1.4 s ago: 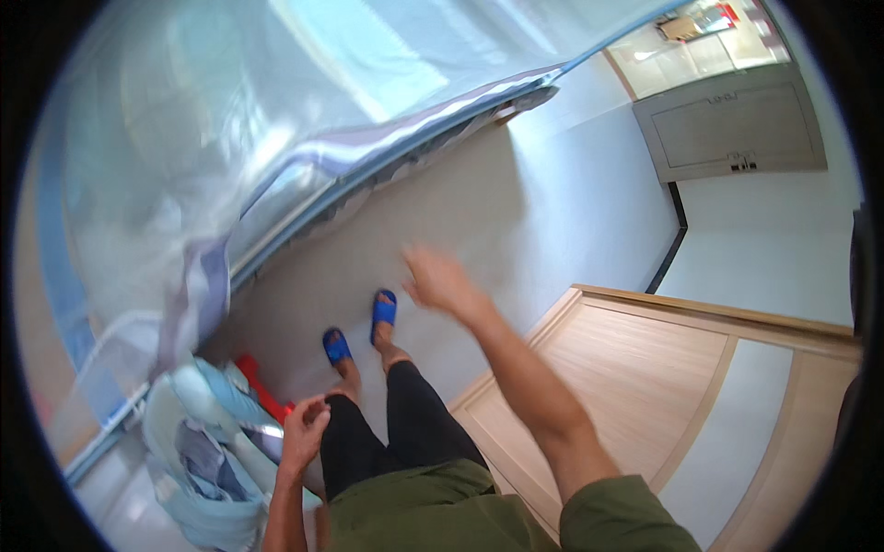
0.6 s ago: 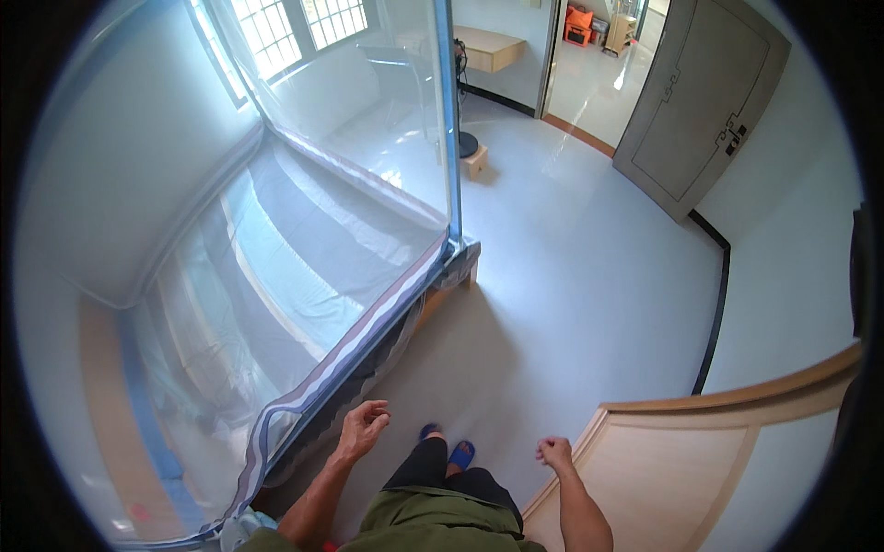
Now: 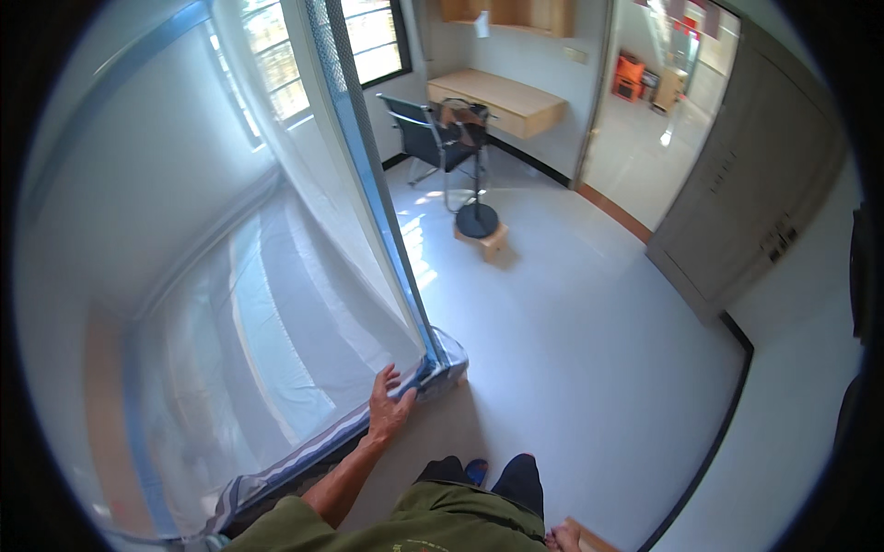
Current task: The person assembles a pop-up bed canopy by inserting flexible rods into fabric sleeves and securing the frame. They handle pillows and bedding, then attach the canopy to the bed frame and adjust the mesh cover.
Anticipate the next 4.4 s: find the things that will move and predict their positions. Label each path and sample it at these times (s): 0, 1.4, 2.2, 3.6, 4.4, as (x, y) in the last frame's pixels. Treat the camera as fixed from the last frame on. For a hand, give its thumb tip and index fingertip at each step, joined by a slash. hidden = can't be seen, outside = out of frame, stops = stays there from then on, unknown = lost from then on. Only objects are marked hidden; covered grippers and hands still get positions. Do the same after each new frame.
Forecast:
mesh bed canopy with blue frame: (235, 310) (235, 310) (235, 310) (239, 256) (209, 250)
left hand: (411, 391)/(390, 367) (423, 374)/(425, 388) (371, 269)/(374, 280) (233, 166)/(245, 192) (282, 171)/(292, 190)
right hand: (549, 525)/(546, 528) (447, 229)/(449, 232) (297, 127)/(297, 129) (241, 102)/(245, 103) (268, 115)/(268, 118)

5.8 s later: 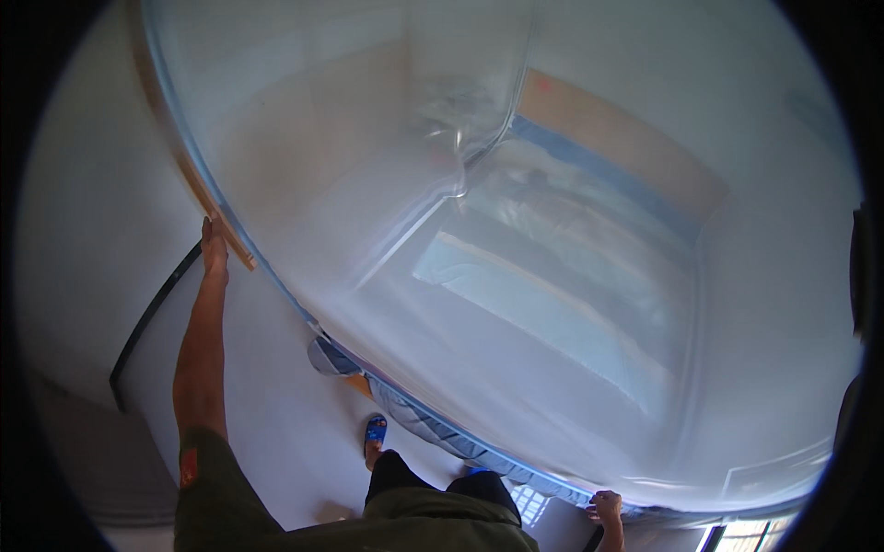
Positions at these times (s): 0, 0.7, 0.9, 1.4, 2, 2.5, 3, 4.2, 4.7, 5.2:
mesh bed canopy with blue frame: (504, 248) (433, 221) (415, 210) (443, 180) (443, 215) (430, 238) (453, 293) (533, 288) (504, 273) (504, 257)
left hand: (215, 212)/(206, 217) (183, 193)/(187, 211) (175, 231)/(181, 240) (219, 274)/(226, 266) (257, 262)/(270, 262) (293, 227)/(298, 231) (349, 217)/(353, 223) (434, 186)/(438, 192) (439, 184)/(442, 194) (443, 169)/(447, 176)
right hand: (591, 499)/(593, 495) (405, 434)/(411, 424) (358, 406)/(364, 392) (239, 320)/(258, 311) (264, 321)/(271, 327) (254, 351)/(261, 371) (195, 418)/(185, 437) unknown

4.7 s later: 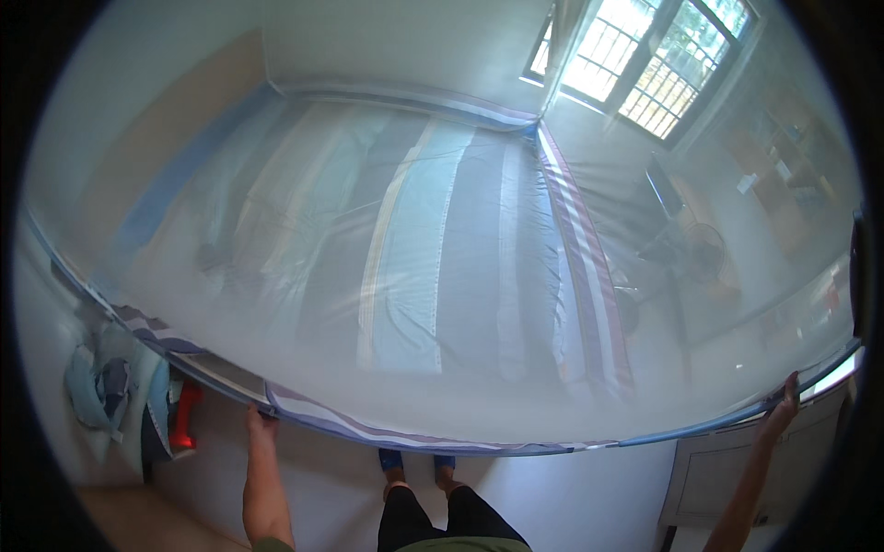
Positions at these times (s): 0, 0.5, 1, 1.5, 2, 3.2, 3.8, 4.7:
mesh bed canopy with blue frame: (449, 235) (462, 222) (474, 283) (487, 306) (647, 292) (275, 188) (275, 188) (518, 94)
left hand: (247, 401)/(260, 393) (225, 397)/(236, 389) (240, 392)/(247, 387) (269, 409)/(270, 403) (441, 482)/(434, 474) (572, 364)/(564, 365) (543, 288)/(542, 292) (532, 129)/(531, 126)
right hand: (794, 377)/(790, 371) (808, 376)/(803, 367) (841, 337)/(836, 326) (770, 362)/(762, 361) (637, 413)/(646, 412) (630, 349)/(627, 347) (596, 221)/(592, 222) (535, 156)/(532, 158)

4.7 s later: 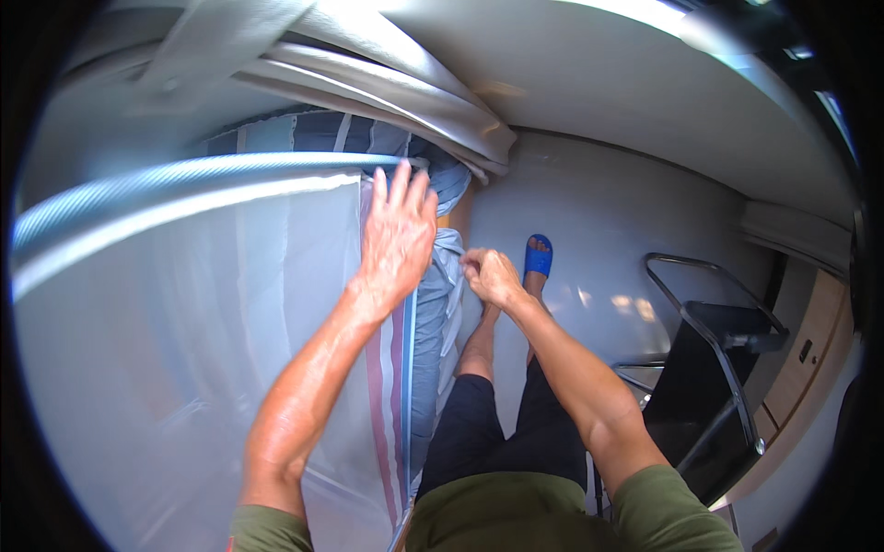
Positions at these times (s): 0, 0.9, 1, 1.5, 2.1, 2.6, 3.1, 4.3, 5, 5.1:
mesh bed canopy with blue frame: (221, 345) (241, 215) (231, 218) (229, 199) (256, 202) (258, 226) (271, 224) (253, 243) (253, 228) (254, 227)
white fabric strap: hidden hidden hidden hidden (391, 143) (386, 138) (377, 139) (377, 139) (377, 139) (369, 140)
gray tied-back curtain: (345, 69) (345, 69) (345, 69) (345, 69) (345, 69) (345, 69) (345, 69) (368, 129) (439, 99) (371, 98)
left hand: (421, 222)/(427, 195) (336, 182)/(357, 159) (342, 186)/(356, 162) (362, 185)/(366, 162) (365, 204)/(376, 175) (358, 214)/(370, 183) (347, 206)/(370, 177) (355, 207)/(370, 182) (355, 215)/(365, 184) (357, 215)/(367, 184)
right hand: (470, 265)/(465, 261) (412, 147)/(400, 154) (392, 127)/(388, 129) (388, 98)/(394, 90) (438, 148)/(440, 137) (427, 123)/(426, 126) (447, 145)/(450, 118) (465, 214)/(467, 207) (418, 132)/(428, 125) (399, 134)/(406, 115)

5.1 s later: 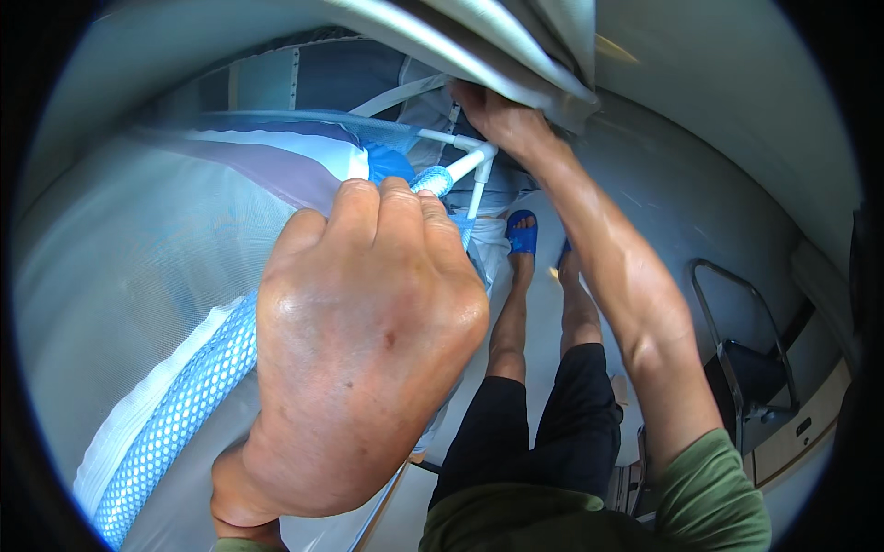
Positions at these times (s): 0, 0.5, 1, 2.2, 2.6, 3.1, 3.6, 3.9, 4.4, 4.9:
mesh bed canopy with blue frame: (200, 317) (193, 318) (202, 314) (259, 341) (261, 341) (264, 351) (265, 343) (268, 344) (181, 266) (161, 301)
white fabric strap: (403, 92) (418, 105) (431, 143) (515, 120) (473, 109) (471, 136) (492, 158) (470, 199) (580, 273) (405, 57)
blue-gray striped bed sheet: (489, 248) (489, 248) (489, 248) (525, 272) (527, 284) (527, 284) (527, 284) (527, 284) (527, 284) (469, 254)
left hand: (383, 270)/(403, 208) (372, 279)/(394, 215) (377, 274)/(396, 217) (325, 264)/(396, 193) (321, 254)/(387, 190) (309, 286)/(364, 207) (303, 267)/(359, 193) (303, 266)/(368, 184) (270, 280)/(329, 185) (271, 268)/(332, 189)
right hand: (448, 85)/(461, 58) (480, 96)/(480, 87) (486, 188)/(501, 195) (466, 166)/(468, 168) (480, 114)/(483, 109) (477, 136)/(486, 135) (486, 157)/(507, 169) (483, 205)/(491, 221) (487, 401)/(517, 391) (482, 188)/(476, 169)

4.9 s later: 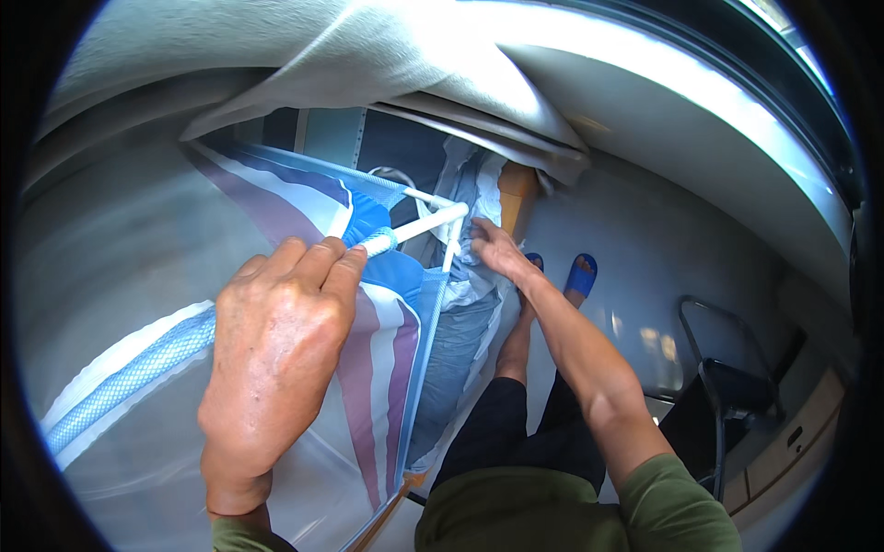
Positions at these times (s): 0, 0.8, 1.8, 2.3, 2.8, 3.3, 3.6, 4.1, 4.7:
mesh bed canopy with blue frame: (193, 317) (196, 324) (108, 359) (100, 360) (95, 359) (100, 395) (126, 461) stops
blue-gray striped bed sheet: (463, 297) (464, 320) (322, 125) stops
left hand: (316, 298)/(353, 257) (314, 303)/(355, 254) (361, 323)/(357, 296) (370, 323)/(362, 304) (426, 291)/(414, 287) (484, 257)/(475, 246) (499, 333)/(514, 297) (432, 437)/(433, 425) (463, 472)/(464, 457)
right hand: (475, 241)/(472, 223) (505, 358)/(498, 345) (466, 184)/(461, 190) (451, 209)/(433, 204) (465, 203)/(471, 200) (571, 297)/(570, 302) (617, 346)/(616, 352) (602, 311)/(600, 316) (624, 343)/(623, 343)

